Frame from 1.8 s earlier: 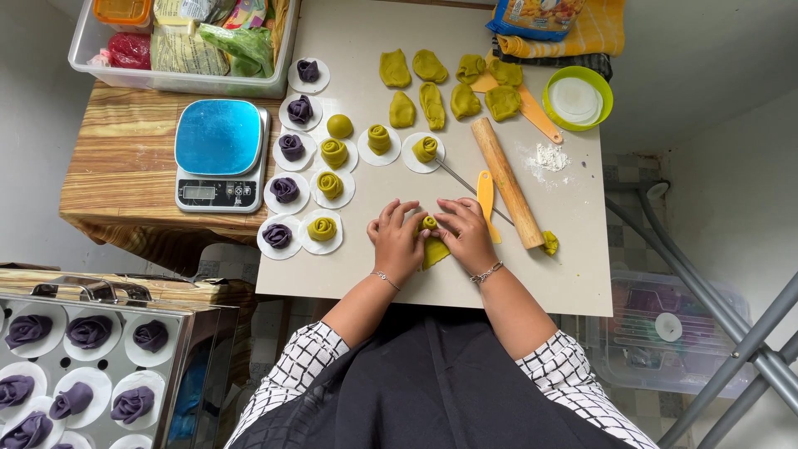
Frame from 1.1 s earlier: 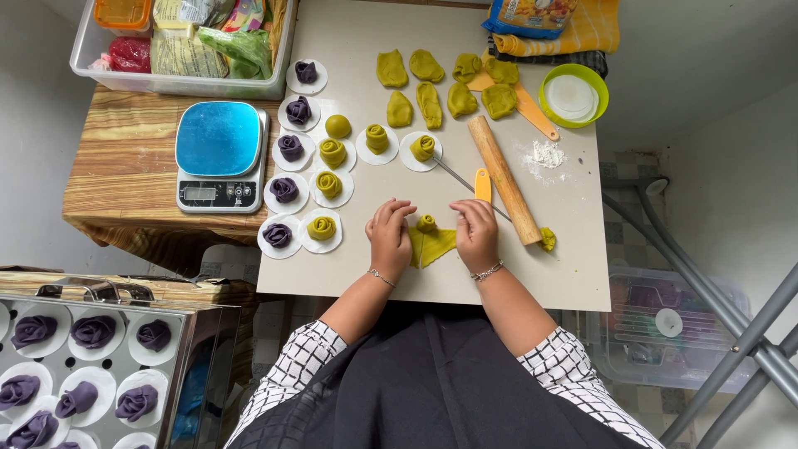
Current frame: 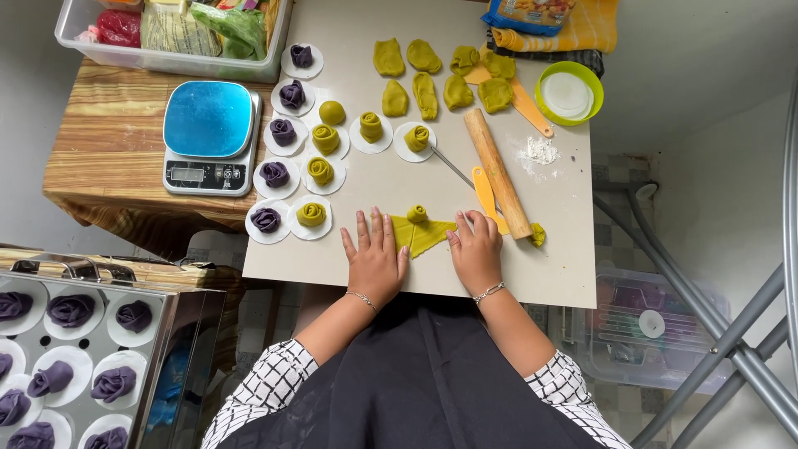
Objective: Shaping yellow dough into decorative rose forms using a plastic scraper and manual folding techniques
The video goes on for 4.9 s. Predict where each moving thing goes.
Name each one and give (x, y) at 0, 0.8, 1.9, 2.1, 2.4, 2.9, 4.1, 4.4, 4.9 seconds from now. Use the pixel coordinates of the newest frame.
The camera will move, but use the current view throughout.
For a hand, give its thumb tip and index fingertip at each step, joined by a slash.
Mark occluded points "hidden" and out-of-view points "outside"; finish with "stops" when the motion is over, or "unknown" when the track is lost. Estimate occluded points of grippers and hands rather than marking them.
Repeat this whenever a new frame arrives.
yellow plastic scraper: (486, 200) (486, 200) (486, 206) (481, 210) (476, 216) (475, 222) (507, 246) (490, 238) (478, 244)
left hand: (406, 249)/(388, 217) (406, 248)/(383, 215) (405, 249)/(382, 217) (404, 249)/(382, 217) (404, 250)/(382, 217) (404, 250)/(381, 217) (409, 261)/(415, 246) stops
right hand: (450, 231)/(457, 216) (449, 229)/(452, 221) (481, 228)/(482, 211) (484, 229)/(486, 209) (482, 232)/(490, 206) (486, 238)/(492, 221) (529, 238)/(533, 231) (511, 236)/(519, 232) (495, 242)/(501, 243)

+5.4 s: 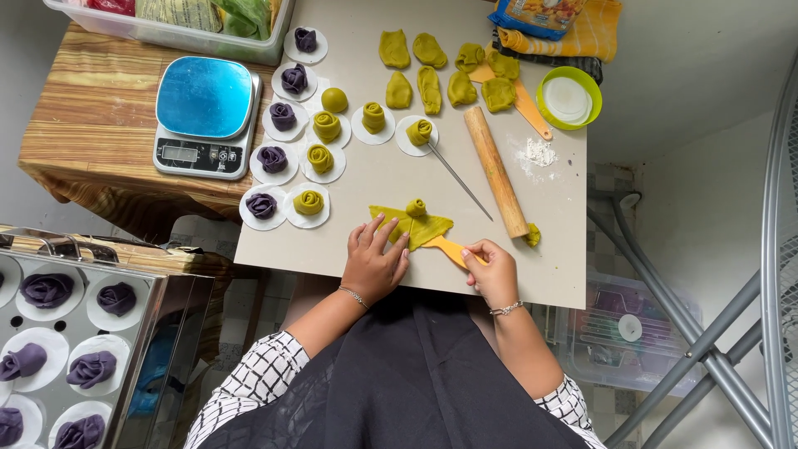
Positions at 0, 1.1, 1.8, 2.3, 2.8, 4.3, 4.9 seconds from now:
yellow plastic scraper: (451, 249) (440, 259) (492, 241) (475, 214) (467, 196) stops
flat yellow dough triangle: (429, 228) (431, 228) (432, 227) (430, 225) (424, 225) (418, 212) (419, 208)
left hand: (404, 252)/(409, 238) (409, 254)/(411, 232) (414, 237)/(419, 233) (414, 235)/(418, 231) (412, 235)/(415, 229) (410, 218)/(407, 211) (402, 216)/(402, 207)
right hand: (464, 251)/(463, 249) (453, 260)/(451, 259) (509, 249)/(505, 244) (437, 246)/(451, 224) (444, 221)/(437, 218) (431, 189)/(431, 182) (432, 189)/(431, 179)

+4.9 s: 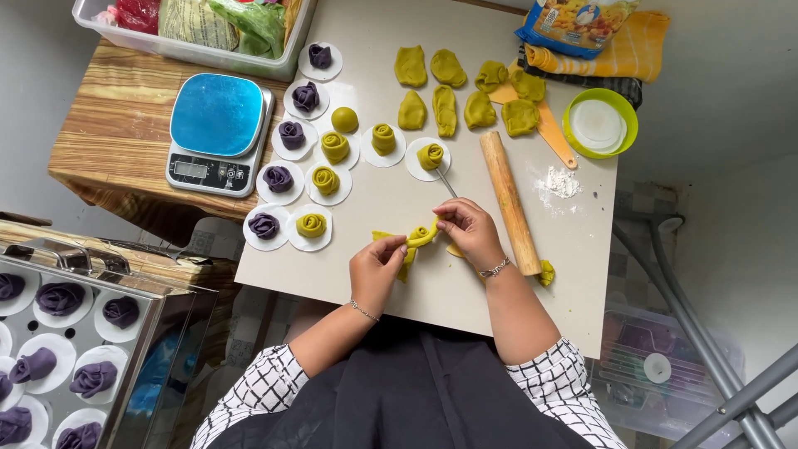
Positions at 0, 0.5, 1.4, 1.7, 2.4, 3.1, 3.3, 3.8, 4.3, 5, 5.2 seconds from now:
left hand: (403, 249)/(404, 238) (417, 245)/(402, 237) (425, 243)/(412, 241) (424, 238)/(414, 230) (420, 242)/(416, 231) (414, 245)/(411, 239) (413, 244)/(411, 239) (415, 246)/(415, 243) (412, 242)/(412, 236) (394, 232)/(397, 223) (414, 254)/(406, 223)
right hand: (436, 222)/(436, 212) (436, 220)/(431, 209) (433, 220)/(432, 208) (435, 220)/(430, 210) (434, 227)/(426, 218) (438, 239)/(416, 223) (438, 242)/(415, 223) (426, 250)/(417, 223) (424, 248)/(420, 220) stops

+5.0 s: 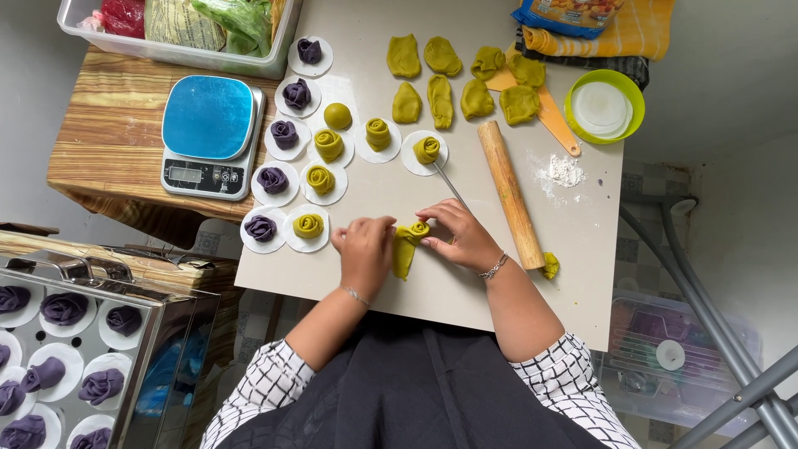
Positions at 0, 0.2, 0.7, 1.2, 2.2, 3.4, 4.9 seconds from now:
left hand: (391, 230)/(393, 221) (411, 253)/(402, 221) (418, 264)/(401, 226) (418, 258)/(397, 218) (422, 249)/(403, 202) (410, 238)/(398, 203) (401, 285)/(408, 264)
right hand: (421, 242)/(417, 217) (422, 241)/(417, 216) (422, 240)/(418, 217) (425, 240)/(418, 218) (425, 238)/(419, 215) (424, 240)/(421, 211) (489, 252)/(497, 248)

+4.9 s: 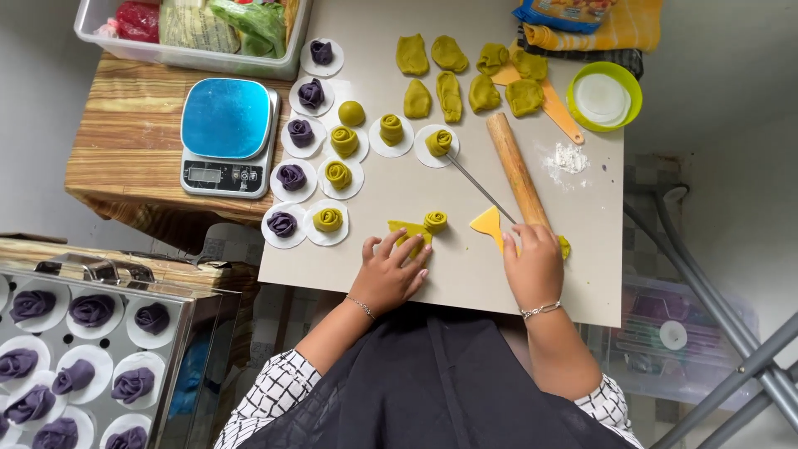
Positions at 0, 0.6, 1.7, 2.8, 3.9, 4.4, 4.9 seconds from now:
yellow plastic scraper: (495, 232) (499, 247) (454, 287) (428, 277) (408, 258) (501, 229) (504, 231)
left hand: (425, 271)/(430, 251) (415, 269)/(417, 251) (397, 255)/(396, 234) (389, 255)/(385, 231) (364, 238)/(378, 225) (379, 240)/(399, 225) (389, 235)/(406, 221)
right hand: (507, 236)/(514, 231) (504, 257)/(512, 254) (460, 307)/(466, 287) (433, 296)/(439, 277) (426, 280)/(426, 265) (507, 258)/(517, 244) (416, 277)/(436, 249)

